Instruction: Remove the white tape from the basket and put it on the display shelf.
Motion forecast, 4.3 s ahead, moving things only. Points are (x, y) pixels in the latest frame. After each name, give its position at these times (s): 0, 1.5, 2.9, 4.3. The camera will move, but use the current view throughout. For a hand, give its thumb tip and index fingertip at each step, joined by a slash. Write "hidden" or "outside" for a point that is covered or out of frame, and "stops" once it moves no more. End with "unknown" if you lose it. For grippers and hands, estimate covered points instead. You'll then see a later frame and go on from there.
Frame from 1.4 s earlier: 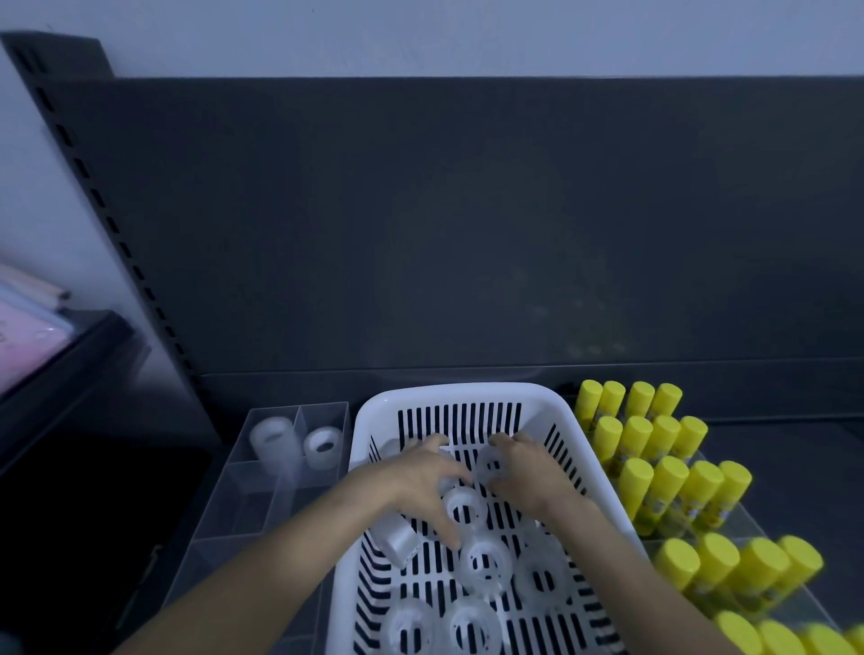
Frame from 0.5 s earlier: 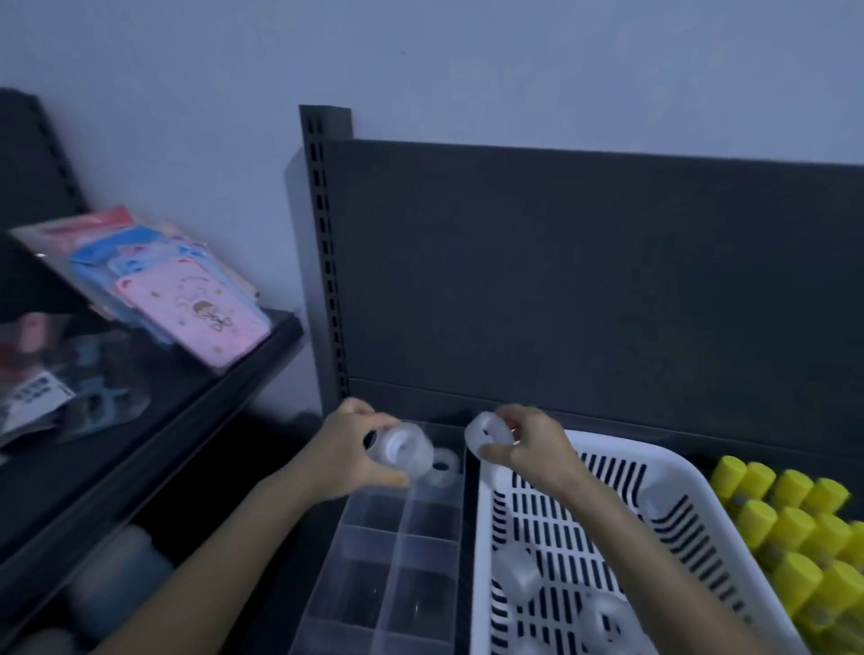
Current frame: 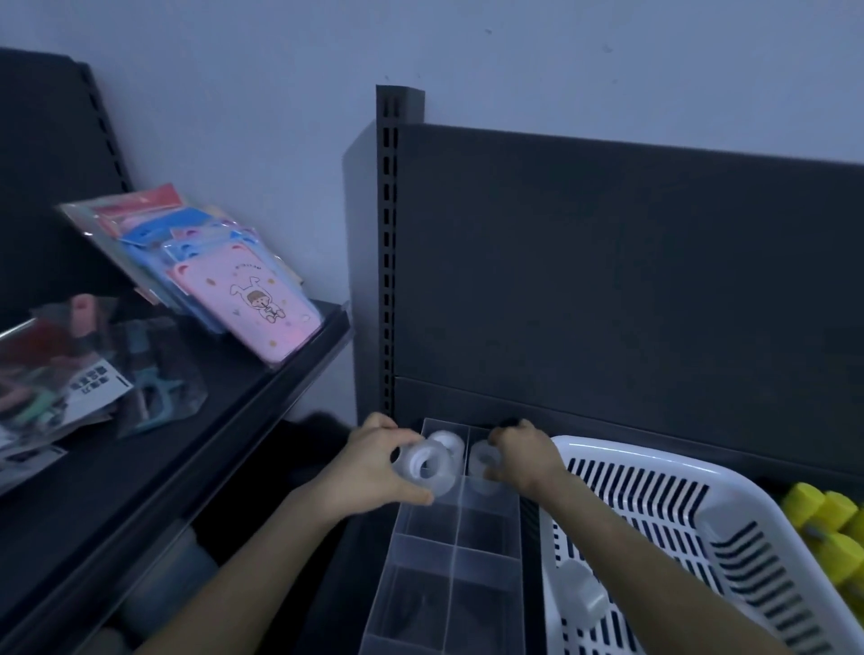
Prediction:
white tape roll: (432, 467) (422, 515) (431, 529) (431, 529)
white tape roll: (416, 461) (369, 490) (428, 515) (428, 515)
white tape roll: hidden hidden outside (715, 557)
white tape roll: hidden hidden outside (668, 593)
left hand: (435, 501)/(440, 450) (379, 509)/(380, 459) (601, 613)/(583, 577) (690, 621)/(685, 571)
right hand: (490, 464)/(494, 440) (426, 515)/(438, 492) outside/(692, 585) (698, 562)/(711, 519)

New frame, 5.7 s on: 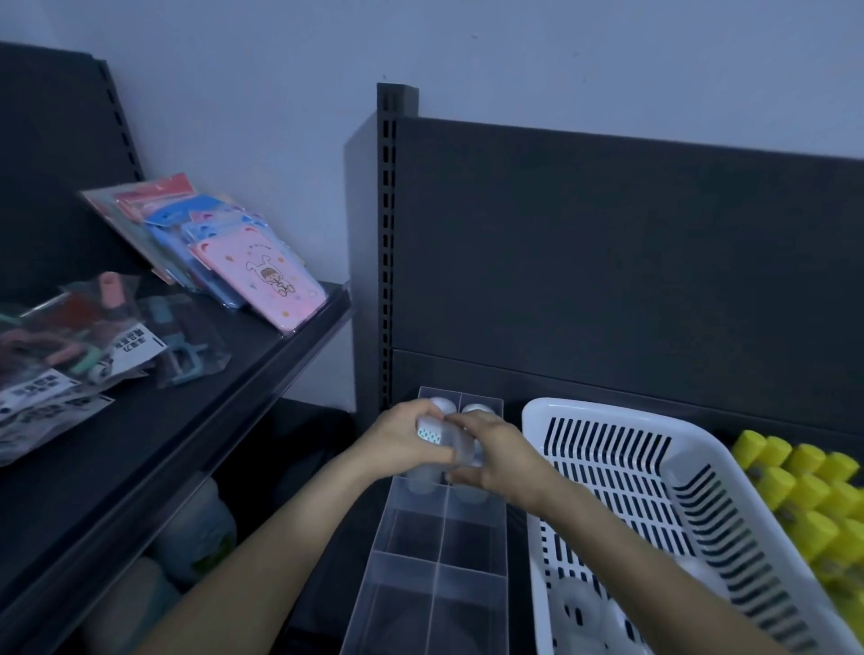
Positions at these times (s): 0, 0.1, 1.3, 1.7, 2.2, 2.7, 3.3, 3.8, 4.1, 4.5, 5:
white tape roll: (459, 443) (465, 448) (472, 467) stops
white tape roll: (431, 431) (435, 432) (409, 474) (418, 530) (407, 533) (407, 533) (407, 533) (407, 533) (407, 533) (407, 533) hidden
white tape roll: (699, 578) (699, 578) (699, 578) (699, 578) (708, 594) (697, 588) (676, 561) (685, 554) (659, 513) (440, 494) (406, 523)
white tape roll: (633, 623) (633, 623) (633, 623) (633, 623) (633, 623) (633, 623) (656, 593) (647, 575) (600, 486) (379, 489) (356, 499)
white tape roll: (576, 606) (576, 606) (576, 606) (576, 606) (576, 606) hidden hidden hidden (563, 525) (335, 544) (312, 555)
left hand: (462, 458)/(455, 431) (464, 453)/(455, 429) (427, 506)/(420, 464) (417, 528)/(420, 516) (613, 563)/(610, 526) (642, 639)/(640, 573) (678, 641)/(653, 559) (660, 600)/(656, 544) (608, 519)/(604, 459) (382, 525)/(385, 475) (361, 532)/(367, 484)
right hand: (439, 472)/(436, 409) (445, 471)/(446, 416) (482, 454)/(490, 423) (566, 507)/(562, 491) (725, 595)/(709, 558) (705, 605)/(682, 573) (682, 572)/(658, 528) (679, 568)/(672, 542) (641, 523)/(650, 468) (428, 515)/(434, 466) (402, 526)/(413, 488)

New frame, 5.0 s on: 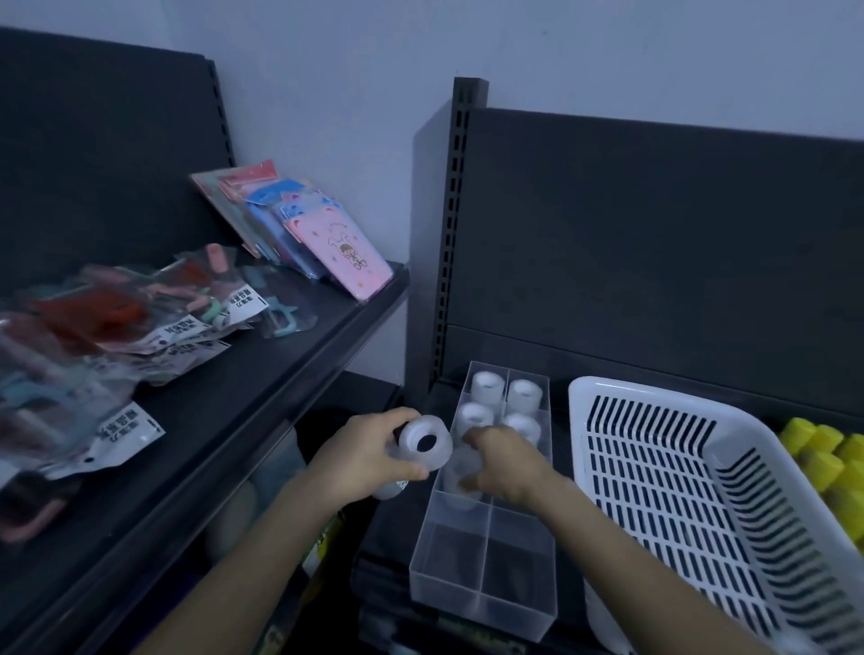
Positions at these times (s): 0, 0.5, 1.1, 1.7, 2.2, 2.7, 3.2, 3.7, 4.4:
white tape roll: (425, 442) (488, 450) (511, 491) (515, 505) (515, 505) (515, 505) (515, 505) (515, 505) hidden
white tape roll: (389, 483) (461, 442) (447, 443) (521, 480) (518, 482) stops
white tape roll: (624, 606) (624, 606) (624, 606) (624, 606) (624, 606) (649, 571) (752, 586) (753, 624) (419, 465)
white tape roll: (668, 628) (668, 628) (668, 628) (668, 628) (668, 628) (688, 588) (802, 569) (801, 566) (487, 512)
white tape roll: (735, 650) (735, 650) (735, 650) (735, 650) (735, 650) (735, 650) (735, 650) (750, 643) (433, 473)
left hand: (429, 469)/(434, 430) (486, 483)/(487, 425) (463, 465)/(468, 429) (528, 497)/(516, 458) (598, 497)/(583, 466) (640, 589)/(638, 555) (760, 629)/(765, 572) outside/(750, 630) (443, 492)/(433, 459)
right hand: (459, 474)/(468, 445) (482, 470)/(476, 415) (517, 494)/(523, 475) (677, 498)/(661, 488) (693, 581)/(683, 543) (677, 601)/(670, 552) (779, 568)/(787, 515) (778, 570)/(783, 518) (480, 522)/(482, 488)

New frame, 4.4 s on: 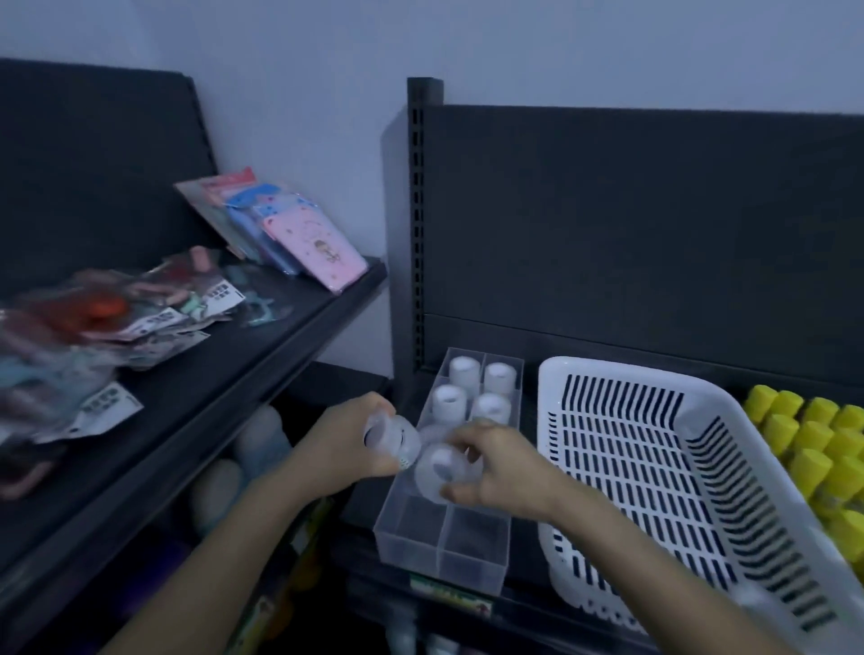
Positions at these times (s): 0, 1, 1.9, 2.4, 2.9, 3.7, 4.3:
white tape roll: (382, 434) (371, 448) (424, 457) (485, 531) (477, 528) (477, 528) hidden
white tape roll: (443, 473) (411, 528) (411, 528) hidden hidden hidden hidden
white tape roll: (398, 443) (419, 465) (417, 509) stops
white tape roll: (759, 606) (759, 606) (759, 606) (762, 604) (765, 601) (507, 481) (472, 524)
left hand: (406, 459)/(398, 430) (408, 469)/(398, 428) (440, 491)/(435, 443) (480, 527)/(472, 507) (677, 536)/(679, 509) (447, 489)/(426, 458) (414, 479)/(398, 488)
right hand: (439, 484)/(445, 455) (400, 483)/(406, 429) (473, 458)/(476, 432) (636, 487)/(631, 477) (741, 598)/(773, 603) (493, 496)/(491, 433) (471, 533)/(460, 476)

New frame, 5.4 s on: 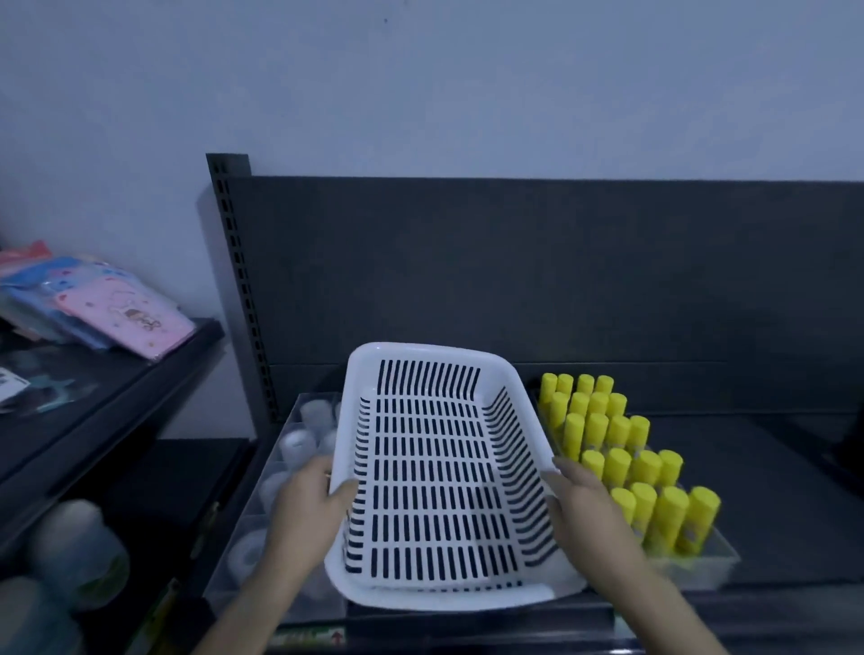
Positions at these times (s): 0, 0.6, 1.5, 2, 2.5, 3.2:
white slotted plastic basket: (443, 475) (546, 558) outside outside outside outside
left hand: (354, 474)/(358, 477) (409, 562)/(410, 566) outside outside outside outside
right hand: (551, 488)/(535, 461) (755, 613)/(748, 519) outside outside outside outside

